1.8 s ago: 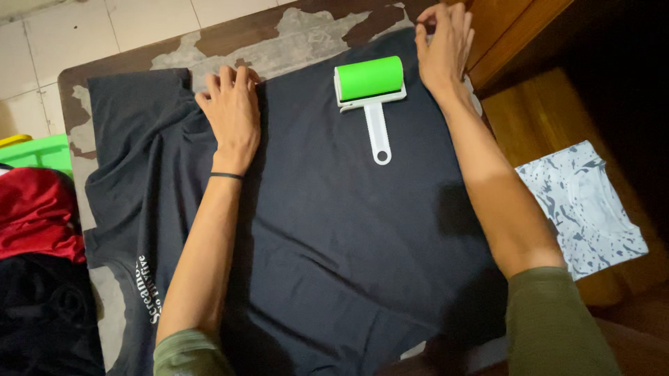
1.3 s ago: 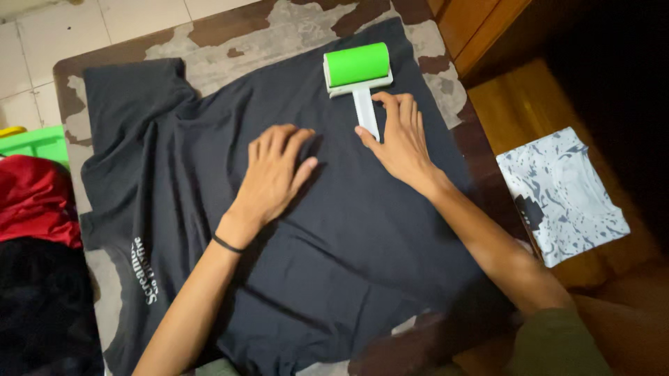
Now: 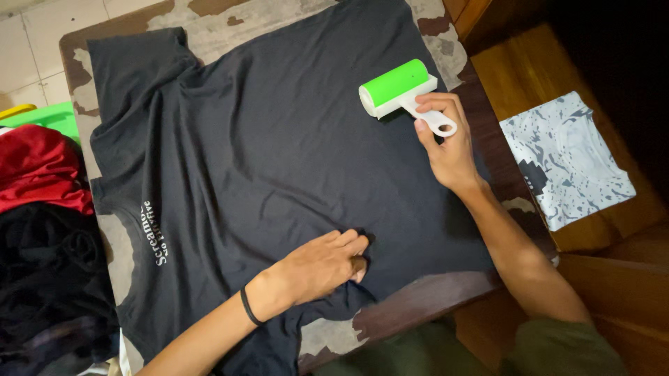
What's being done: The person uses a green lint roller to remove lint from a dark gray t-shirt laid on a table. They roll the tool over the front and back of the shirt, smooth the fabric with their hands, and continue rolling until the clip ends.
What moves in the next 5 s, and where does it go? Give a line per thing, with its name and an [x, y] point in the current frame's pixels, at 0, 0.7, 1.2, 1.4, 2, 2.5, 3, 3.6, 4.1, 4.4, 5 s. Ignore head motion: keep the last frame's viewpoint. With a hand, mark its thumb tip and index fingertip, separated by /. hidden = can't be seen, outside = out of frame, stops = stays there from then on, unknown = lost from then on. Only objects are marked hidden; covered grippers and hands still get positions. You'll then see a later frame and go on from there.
green and white lint roller: [402, 96] [435, 115] [414, 35] [397, 10] [453, 135] [470, 174] [478, 179] [413, 120] [407, 112] [428, 164] [432, 164]
left hand: [344, 279]/[355, 273] [375, 168]/[381, 132] [376, 169]/[381, 132] [376, 169]/[381, 132] [375, 167]/[380, 132] [374, 164]/[379, 131] [375, 165]/[376, 128] [369, 161]/[361, 112] [362, 149]/[356, 109] [367, 152]/[361, 112] [369, 156]/[365, 119]
right hand: [416, 121]/[421, 111] [446, 136]/[443, 121] [427, 45]/[428, 36] [408, 27]/[407, 15] [464, 159]/[468, 143] [488, 199]/[483, 184] [496, 194]/[490, 180] [421, 150]/[420, 131] [413, 140]/[410, 119] [447, 176]/[447, 165] [444, 184]/[445, 173]

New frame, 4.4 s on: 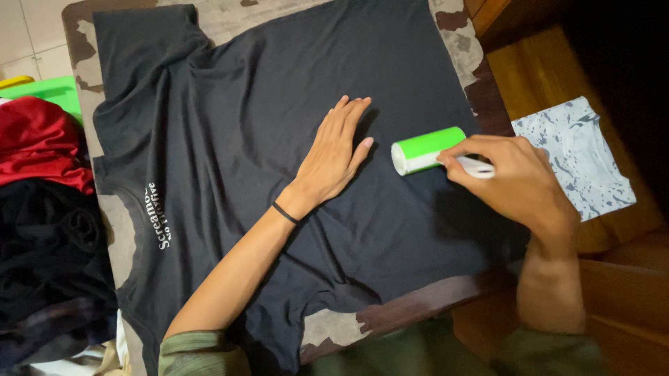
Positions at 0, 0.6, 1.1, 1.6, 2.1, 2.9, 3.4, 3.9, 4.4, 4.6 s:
green and white lint roller: [433, 156] [439, 157] [436, 110] [454, 153] [407, 18] [436, 111] [367, 36] [390, 88] [396, 108] [420, 162]
left hand: [371, 142]/[366, 99] [373, 145]/[371, 106] [374, 148]/[370, 108] [372, 149]/[371, 112] [371, 150]/[367, 113] [369, 144]/[357, 100] [350, 136]/[339, 97] [348, 133]/[335, 93] [345, 132]/[341, 93] [345, 131]/[342, 94]
right hand: [451, 168]/[452, 158] [449, 177]/[450, 166] [440, 138]/[440, 120] [462, 173]/[463, 159] [404, 47]/[405, 25] [442, 125]/[439, 110] [371, 62]/[371, 46] [392, 125]/[391, 102] [394, 140]/[393, 113] [420, 189]/[418, 164]

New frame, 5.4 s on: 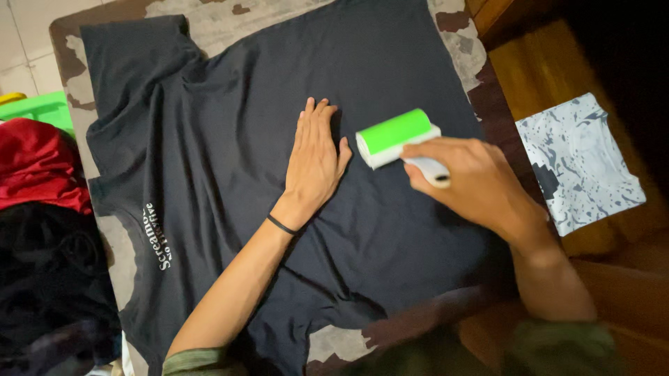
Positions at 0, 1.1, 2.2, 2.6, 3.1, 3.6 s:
green and white lint roller: [399, 145] [401, 153] [397, 124] [397, 124] [397, 124] [387, 96]
dark gray t-shirt: [292, 164] [292, 164] [289, 155] [285, 125] [287, 114] [287, 114]
left hand: [344, 141]/[331, 107] [344, 139]/[339, 110] [269, 69]/[244, 34] [257, 39]/[231, 2] [341, 151]/[327, 108] [352, 168]/[340, 128]
right hand: [408, 173]/[408, 152] [398, 200]/[397, 171] [409, 49]/[416, 14] [423, 15]/outside [378, 166]/[379, 130] [393, 157]/[394, 128]

